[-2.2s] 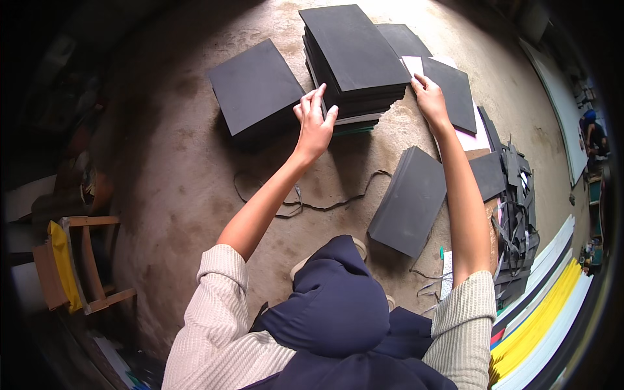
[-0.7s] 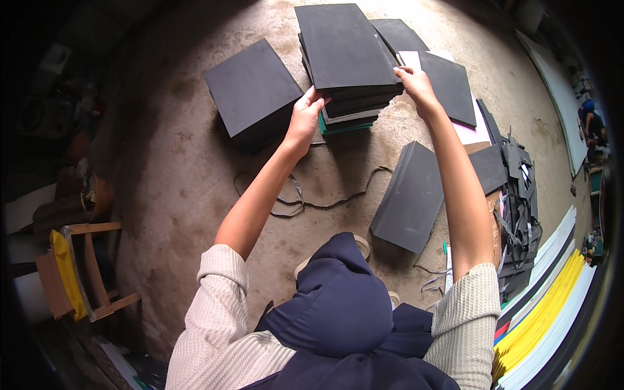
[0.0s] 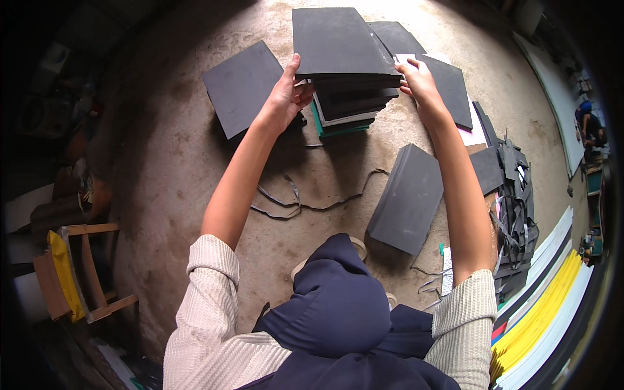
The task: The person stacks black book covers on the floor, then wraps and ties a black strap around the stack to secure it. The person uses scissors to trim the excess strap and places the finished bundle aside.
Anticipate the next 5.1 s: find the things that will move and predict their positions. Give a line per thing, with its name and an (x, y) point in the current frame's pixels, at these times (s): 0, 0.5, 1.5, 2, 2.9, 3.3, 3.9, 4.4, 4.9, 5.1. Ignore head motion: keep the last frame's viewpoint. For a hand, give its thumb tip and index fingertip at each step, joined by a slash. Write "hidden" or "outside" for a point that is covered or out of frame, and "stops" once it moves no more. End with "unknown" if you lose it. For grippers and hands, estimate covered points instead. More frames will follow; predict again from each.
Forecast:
bunch of black book covers: (339, 44) (386, 101) (436, 189) (450, 192) (434, 209) (420, 200) (422, 200) (409, 210) stops
left hand: (300, 59)/(309, 75) (354, 152)/(357, 151) (365, 190)/(363, 172) (439, 191)/(438, 156) (410, 201)/(398, 177) (398, 198)/(390, 180) (394, 193)/(381, 169) (334, 121)/(328, 103) (325, 122)/(331, 99) (325, 127)/(329, 103)
right hand: (395, 66)/(407, 62) (431, 113)/(438, 113) (428, 204)/(465, 188) (448, 225)/(475, 206) (458, 209)/(456, 205) (443, 200)/(443, 198) (439, 181)/(456, 175) (395, 94)/(400, 90) (397, 88)/(403, 82) (394, 94)/(399, 88)

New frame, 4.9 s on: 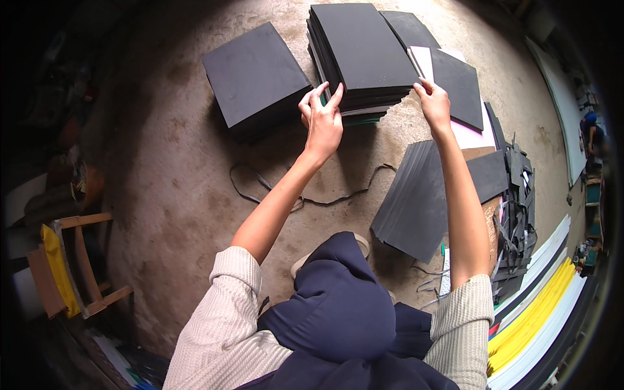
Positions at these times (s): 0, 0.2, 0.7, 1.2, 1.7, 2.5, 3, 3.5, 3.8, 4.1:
bunch of black book covers: (363, 48) (363, 48) (362, 52) (397, 95) (467, 201) (483, 214) (467, 200) (440, 203) stops
left hand: (336, 114)/(344, 90) (335, 119)/(342, 94) (336, 109)/(331, 89) (386, 120)/(369, 108) (426, 199)/(408, 176) (462, 215)/(471, 177) (440, 204)/(448, 164) (424, 207)/(417, 177) (418, 206)/(408, 177) (418, 211)/(411, 182)
right hand: (415, 84)/(420, 78) (410, 89)/(415, 83) (410, 84)/(413, 82) (440, 151)/(442, 143) (464, 208)/(498, 204) (469, 242)/(501, 224) (453, 221)/(473, 207) (457, 208)/(460, 207) (453, 209)/(452, 207) (453, 210)/(458, 215)

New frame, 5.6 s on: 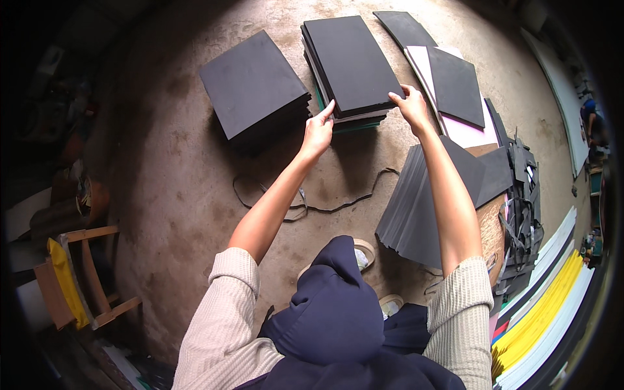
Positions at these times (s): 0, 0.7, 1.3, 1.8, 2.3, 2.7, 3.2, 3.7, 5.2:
bunch of black book covers: (351, 63) (353, 48) (356, 42) (354, 53) (469, 161) (482, 219) (493, 233) (505, 226) (446, 197)
left hand: (330, 122)/(332, 102) (317, 90)/(322, 82) (317, 78)/(323, 72) (343, 73)/(337, 82) (414, 195)/(411, 167) (425, 170)/(424, 137) (452, 209)/(443, 134) (477, 230)/(488, 183) (395, 152)/(386, 156)
right hand: (389, 95)/(401, 87) (394, 62)/(404, 68) (404, 50)/(407, 58) (398, 76)/(400, 80) (487, 161)/(498, 150) (478, 218)/(508, 209) (499, 229)/(525, 219) (484, 243)/(505, 221) (473, 206)/(472, 201)

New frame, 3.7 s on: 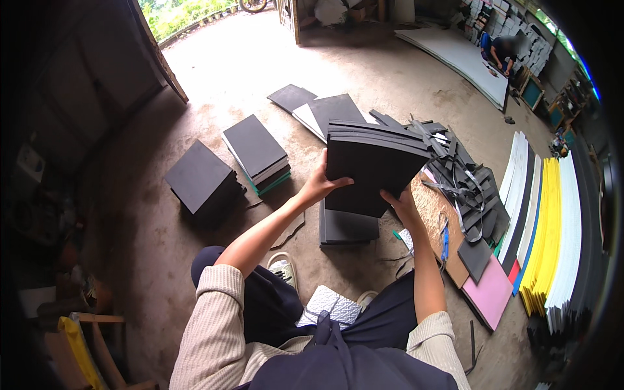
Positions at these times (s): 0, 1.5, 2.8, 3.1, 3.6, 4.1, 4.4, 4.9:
bunch of black book covers: (372, 168) (352, 191) stops
black strap: (292, 235) (292, 235) (292, 235) (292, 235) (292, 235) (292, 235) (387, 207) (428, 192)
left hand: (352, 184)/(342, 153) (291, 179)/(296, 188) (335, 185)/(329, 167) (335, 187)/(328, 169) (364, 198)/(352, 172) (369, 191)/(362, 168) (367, 193)/(363, 169) (367, 187)/(361, 167)
right hand: (378, 193)/(392, 170) (374, 183)/(382, 184) (357, 175)/(370, 161) (351, 185)/(360, 169) (379, 218)/(379, 202) (379, 239)/(383, 238) (372, 232)/(375, 225) (407, 191)/(410, 197)

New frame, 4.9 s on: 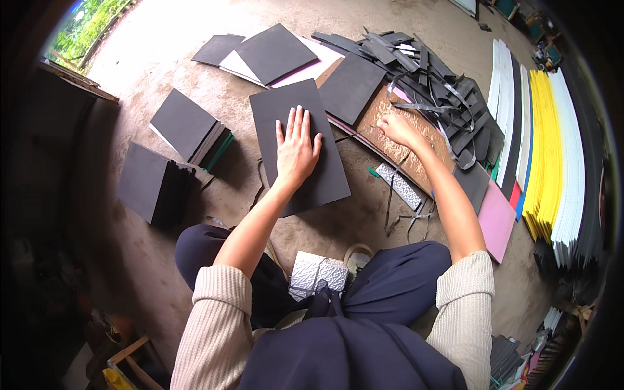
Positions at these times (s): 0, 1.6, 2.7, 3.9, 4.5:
black strap: (390, 171) (220, 158) (260, 195) (247, 196) (228, 287)
left hand: (319, 135)/(305, 112) (266, 173)/(256, 170) (285, 133)/(290, 136) (286, 126)/(279, 128) (286, 124)/(281, 129)
right hand: (376, 124)/(382, 131) (305, 132)/(311, 135) (315, 138)/(302, 127) (349, 114)/(362, 117) (488, 87)/(500, 99)

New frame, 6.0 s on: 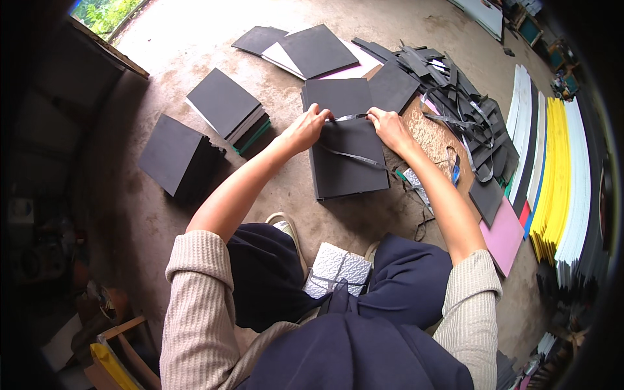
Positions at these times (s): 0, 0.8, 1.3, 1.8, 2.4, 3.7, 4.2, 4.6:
black strap: (348, 118) (348, 120) (344, 118) (348, 116) (349, 121) (343, 129) (343, 129) (369, 138)
left hand: (316, 122)/(329, 117) (335, 123)/(330, 124) (329, 123)/(326, 129) (329, 121)/(333, 133) (328, 126)/(334, 138) (311, 144)/(325, 152) (301, 133)/(285, 138) (365, 130)/(353, 138)
right hand: (370, 114)/(370, 116) (369, 122)/(361, 113) (357, 138)/(386, 115) (362, 146)/(382, 125) (358, 153)/(390, 137) (356, 156)/(367, 154) (360, 149)/(388, 136) (364, 142)/(380, 134)

